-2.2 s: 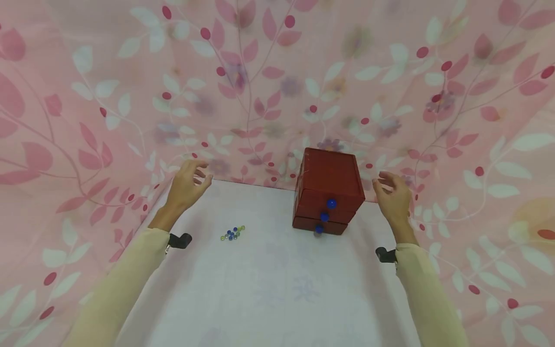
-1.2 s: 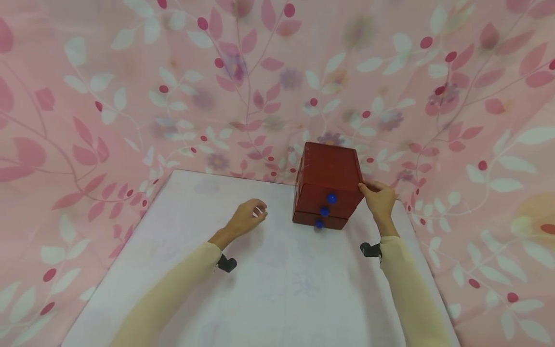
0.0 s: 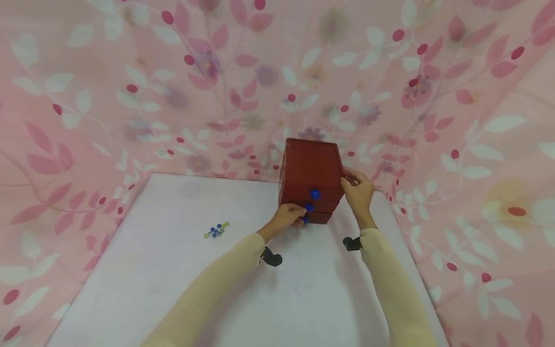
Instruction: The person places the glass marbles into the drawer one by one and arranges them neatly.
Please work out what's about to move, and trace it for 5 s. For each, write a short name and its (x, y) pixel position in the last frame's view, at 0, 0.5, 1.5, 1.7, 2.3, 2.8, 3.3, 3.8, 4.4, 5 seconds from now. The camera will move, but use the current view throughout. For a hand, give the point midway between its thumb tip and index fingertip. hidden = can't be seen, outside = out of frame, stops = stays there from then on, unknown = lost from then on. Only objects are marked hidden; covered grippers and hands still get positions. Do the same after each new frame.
red drawer with blue knob: (310, 205) (310, 206) (310, 209) (310, 211) (310, 215) (311, 220) stops
left hand: (303, 213) (309, 208) (309, 215) (310, 216) (309, 224) (309, 232) (310, 234) (296, 244) (235, 234) (205, 231)

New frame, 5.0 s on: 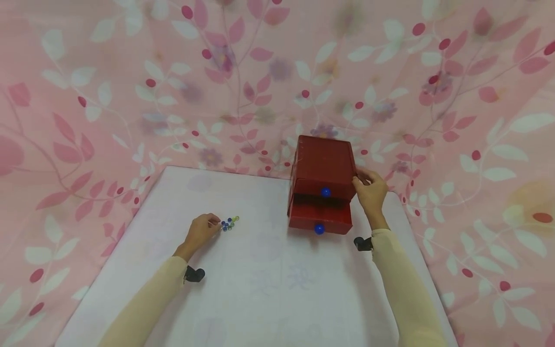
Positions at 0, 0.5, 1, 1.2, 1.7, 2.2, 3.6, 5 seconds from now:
yellow-green glass marble: (217, 228) (216, 229) (216, 228) (215, 227) (223, 215) (242, 209) (297, 206) (312, 212)
left hand: (216, 225) (214, 227) (213, 227) (211, 225) (220, 215) (240, 210) (295, 207) (310, 215)

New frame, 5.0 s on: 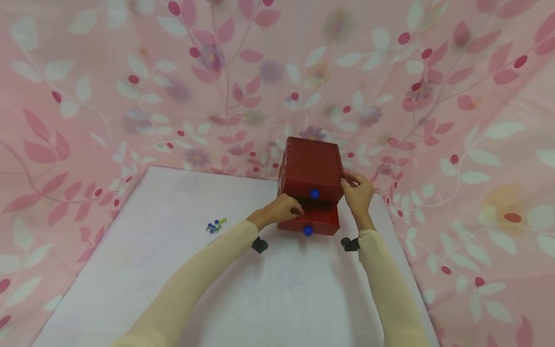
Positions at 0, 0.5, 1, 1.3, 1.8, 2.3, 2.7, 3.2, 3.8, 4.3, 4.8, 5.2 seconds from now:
left hand: (299, 216) (299, 217) (300, 216) (297, 208) (280, 203) (257, 203) (230, 207) (212, 218) (206, 227) stops

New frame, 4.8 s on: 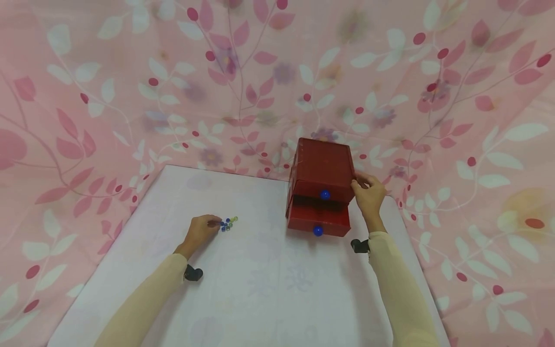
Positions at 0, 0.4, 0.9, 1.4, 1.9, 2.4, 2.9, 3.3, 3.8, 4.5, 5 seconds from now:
pale clear glass marble: (219, 226) (218, 223) (220, 216) (235, 207) (250, 202) (269, 202) (286, 203) (296, 205) (302, 211) hidden hidden
left hand: (217, 225) (215, 223) (217, 217) (232, 207) (248, 201) (267, 202) (283, 203) (295, 206) (300, 212) (303, 219) (303, 217)

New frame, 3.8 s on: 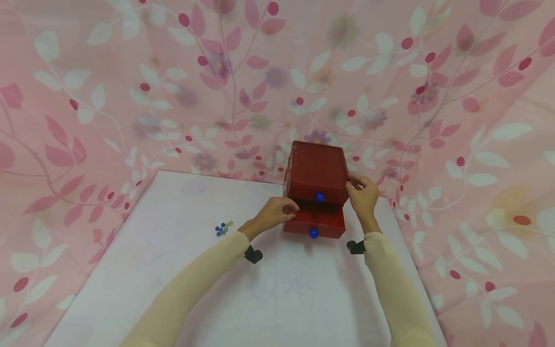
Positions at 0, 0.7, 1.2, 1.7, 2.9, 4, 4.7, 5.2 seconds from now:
left hand: (295, 214) (298, 221) (298, 219) (284, 212) (216, 221) (214, 228) (217, 230) (216, 225)

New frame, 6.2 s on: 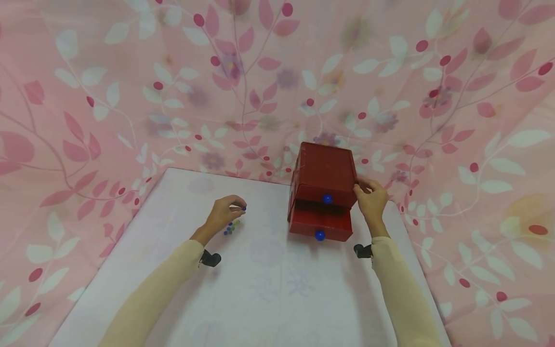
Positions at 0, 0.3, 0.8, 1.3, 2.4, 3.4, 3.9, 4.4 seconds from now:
dark blue glass marble: (244, 208) (250, 206) (262, 204) (278, 205) (309, 214) (314, 219) (314, 219) hidden
left hand: (243, 210) (249, 208) (261, 205) (277, 205) (307, 216) (313, 221) stops

